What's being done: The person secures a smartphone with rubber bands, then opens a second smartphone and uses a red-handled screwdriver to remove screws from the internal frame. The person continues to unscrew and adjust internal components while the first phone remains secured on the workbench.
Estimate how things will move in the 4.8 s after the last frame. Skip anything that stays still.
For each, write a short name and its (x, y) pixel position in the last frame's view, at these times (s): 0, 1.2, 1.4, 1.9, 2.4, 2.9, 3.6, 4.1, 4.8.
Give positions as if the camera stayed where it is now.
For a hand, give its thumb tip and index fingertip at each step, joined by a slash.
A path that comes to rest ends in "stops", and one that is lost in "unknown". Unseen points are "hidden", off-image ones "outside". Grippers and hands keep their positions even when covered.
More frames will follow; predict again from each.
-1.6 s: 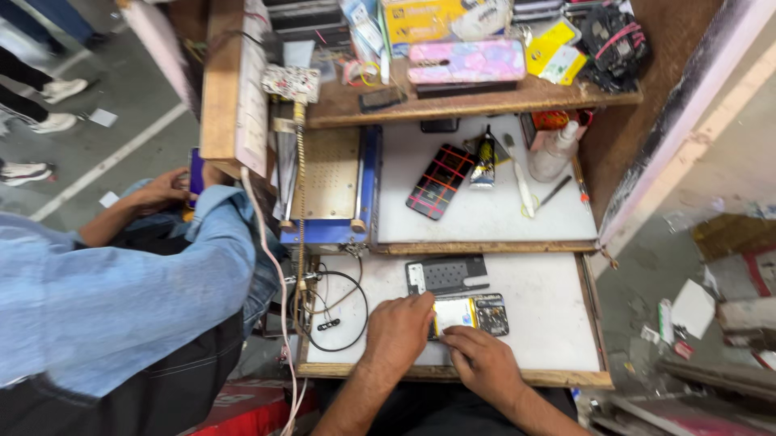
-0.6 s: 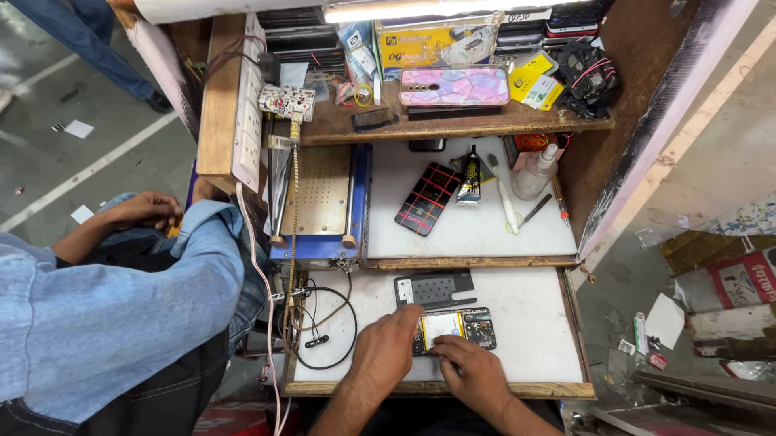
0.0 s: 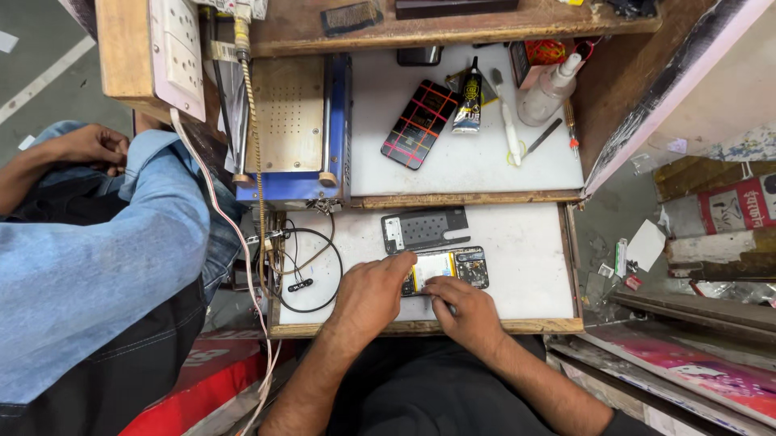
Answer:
red-handled screwdriver: hidden hidden (401, 272) (378, 266) (384, 283) hidden hidden hidden (390, 282)
left hand: (408, 270)/(405, 260) (412, 279)/(412, 257) (412, 270)/(397, 253) (389, 265)/(368, 249) (393, 283)/(383, 264) (406, 284)/(407, 263) (407, 284)/(395, 280) (408, 286)/(402, 274) (404, 278)/(392, 265)
right hand: (437, 299)/(428, 291) (426, 287)/(425, 271) (426, 286)/(423, 270) (413, 258)/(416, 254) (431, 266)/(432, 259) (430, 314)/(427, 305) (428, 312)/(424, 303) (430, 312)/(427, 304) (430, 304)/(428, 294)

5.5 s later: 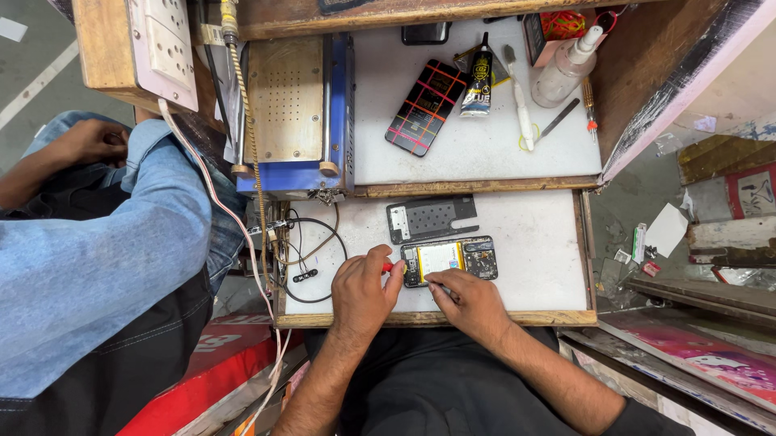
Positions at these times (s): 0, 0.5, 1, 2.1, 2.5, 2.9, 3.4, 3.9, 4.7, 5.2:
left hand: (402, 262)/(388, 249) (410, 265)/(407, 247) (405, 266)/(400, 245) (409, 262)/(399, 246) (414, 270)/(425, 248) (417, 264)/(406, 253) (416, 267)/(417, 257) (415, 267)/(428, 246) (410, 260)/(396, 242) (409, 260)/(394, 241)
right hand: (432, 289)/(430, 277) (434, 285)/(431, 273) (431, 285)/(428, 272) (434, 250)/(439, 252) (444, 283)/(446, 280) (436, 286)/(434, 279) (435, 281)/(434, 273) (432, 278)/(432, 272) (431, 277)/(428, 265) (430, 276)/(427, 262)

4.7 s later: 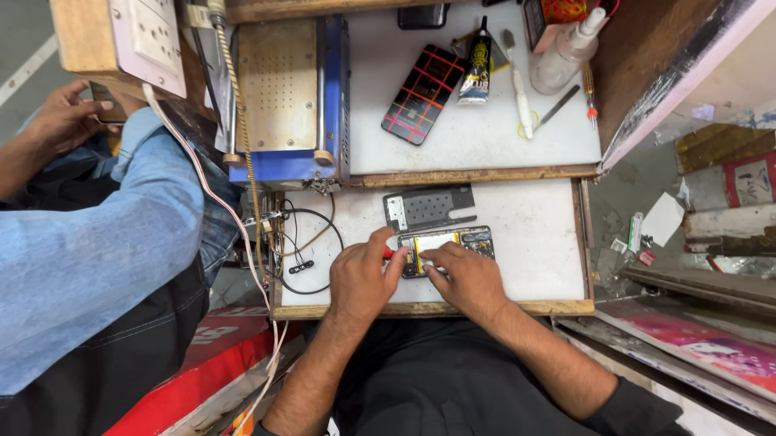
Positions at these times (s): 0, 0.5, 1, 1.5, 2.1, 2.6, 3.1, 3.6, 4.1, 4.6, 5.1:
red-handled screwdriver: (389, 253) (389, 253) (388, 254) (388, 255) (375, 271) hidden hidden hidden hidden hidden hidden
left hand: (405, 251)/(391, 232) (405, 251)/(389, 232) (403, 264)/(419, 245) (401, 252)/(390, 240) (386, 270)/(374, 257) (392, 284)/(403, 265) (393, 282)/(397, 264) (390, 282)/(398, 265) (400, 277)/(393, 260) (396, 279)/(397, 264) (410, 278)/(398, 270)
right hand: (427, 268)/(424, 256) (426, 267)/(423, 253) (425, 265)/(426, 254) (426, 267)/(424, 255) (414, 265)/(414, 258) (422, 265)/(417, 253) (419, 269)/(416, 257) (427, 208)/(430, 205) (430, 252)/(422, 245) (434, 278)/(426, 271) (432, 280)/(425, 272)

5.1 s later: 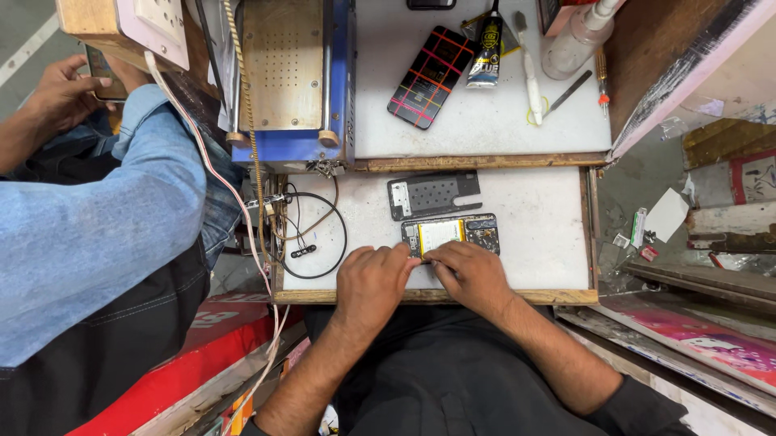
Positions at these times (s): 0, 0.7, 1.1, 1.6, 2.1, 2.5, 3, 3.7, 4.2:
red-handled screwdriver: hidden hidden hidden (395, 253) (390, 256) (375, 254) (376, 240) (391, 232) (409, 228)
left hand: (415, 262)/(403, 253) (400, 266)/(413, 251) (409, 262)/(397, 249) (410, 257)/(391, 237) (403, 258)/(392, 237) (388, 255)/(371, 236) (392, 241)/(369, 222) (421, 253)/(408, 243) (428, 257)/(419, 241)
right hand: (437, 264)/(430, 257) (431, 265)/(425, 255) (425, 267)/(422, 251) (422, 266)/(421, 249) (418, 266)/(413, 249) (423, 260)/(406, 249) (422, 241)/(419, 230) (452, 233)/(441, 225) (463, 279)/(452, 266)

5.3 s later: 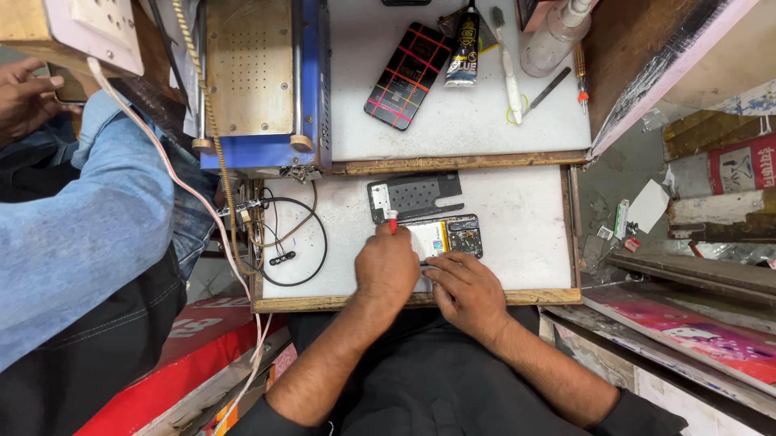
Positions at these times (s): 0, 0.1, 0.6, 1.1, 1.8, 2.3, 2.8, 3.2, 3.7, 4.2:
red-handled screwdriver: (393, 224) (397, 224) (361, 232) (337, 221) (414, 222) (427, 213) hidden hidden hidden hidden
small silver and black phone module: hidden hidden hidden (371, 228) (384, 194) stops
left hand: (406, 254)/(399, 240) (406, 256)/(400, 243) (381, 256)/(378, 243) (368, 235)/(364, 229) (434, 230)/(412, 192) (443, 219)/(429, 190) (453, 222)/(444, 203) (454, 216)/(451, 195) (454, 215)/(444, 199) (451, 222)/(439, 201)
right hand: (438, 283)/(429, 271) (438, 282)/(430, 271) (440, 281)/(430, 269) (486, 253)/(475, 244) (471, 263)/(475, 224) (463, 270)/(472, 230) (478, 242)/(478, 214) (476, 235)/(475, 219) (472, 235)/(471, 222) (471, 236)/(469, 222)

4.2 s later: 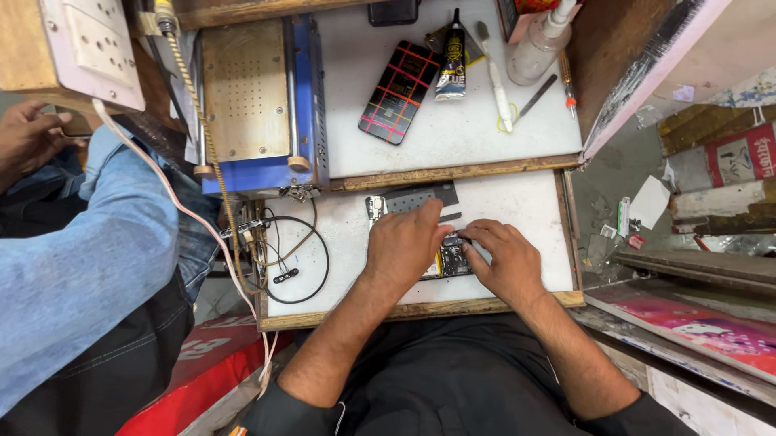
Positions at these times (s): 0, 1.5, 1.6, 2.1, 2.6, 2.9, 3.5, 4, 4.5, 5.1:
left hand: (445, 235)/(431, 215) (439, 246)/(451, 228) (432, 252)/(455, 235) (440, 253)/(462, 235) (437, 251)/(460, 228) (445, 253)/(453, 235) (438, 250)/(460, 233) (443, 255)/(461, 237) (443, 247)/(450, 228) (429, 245)/(413, 228)
right hand: (466, 248)/(464, 234) (461, 246)/(458, 237) (462, 249)/(457, 236) (464, 250)/(457, 236) (461, 244)/(456, 234) (461, 249)/(455, 238) (459, 251)/(457, 240) (456, 254)/(453, 241) (454, 258)/(451, 244) (450, 262)/(445, 250)

